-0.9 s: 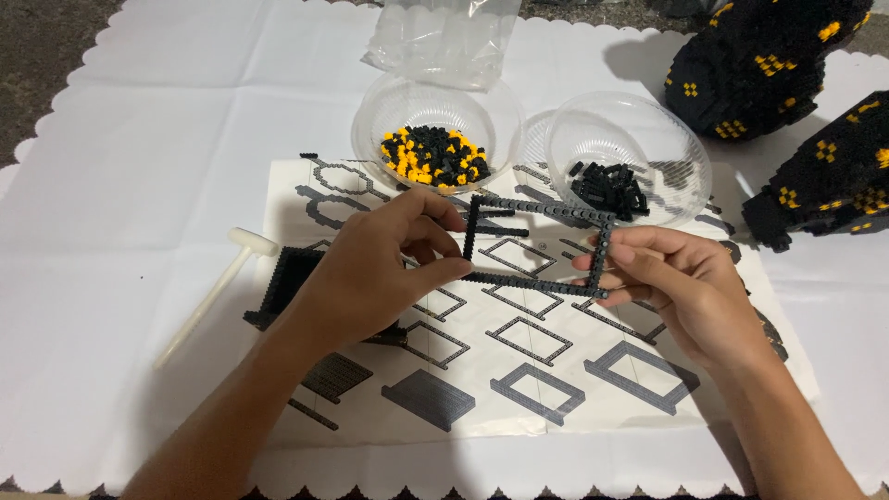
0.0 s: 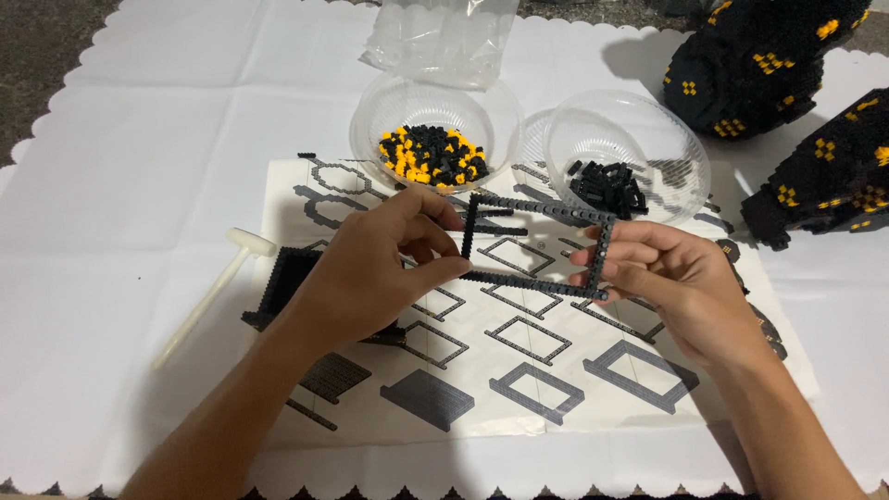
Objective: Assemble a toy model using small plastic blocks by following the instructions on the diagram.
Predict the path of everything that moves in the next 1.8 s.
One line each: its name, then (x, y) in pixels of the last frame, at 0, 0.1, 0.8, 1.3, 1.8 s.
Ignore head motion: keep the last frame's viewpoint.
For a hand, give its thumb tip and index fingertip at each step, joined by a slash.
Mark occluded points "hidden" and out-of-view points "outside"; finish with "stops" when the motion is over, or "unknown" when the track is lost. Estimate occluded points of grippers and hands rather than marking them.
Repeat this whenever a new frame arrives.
black rectangular block frame: (536, 246) (535, 245) (393, 121) (209, 215) (218, 221)
left hand: (464, 265)/(454, 237) (464, 263)/(455, 236) (318, 176)/(317, 116) (126, 209)/(162, 202) (253, 134)/(255, 106)
right hand: (606, 269)/(594, 242) (603, 271)/(593, 241) (613, 248)/(596, 233) (624, 238)/(609, 232) (637, 180)/(618, 153)

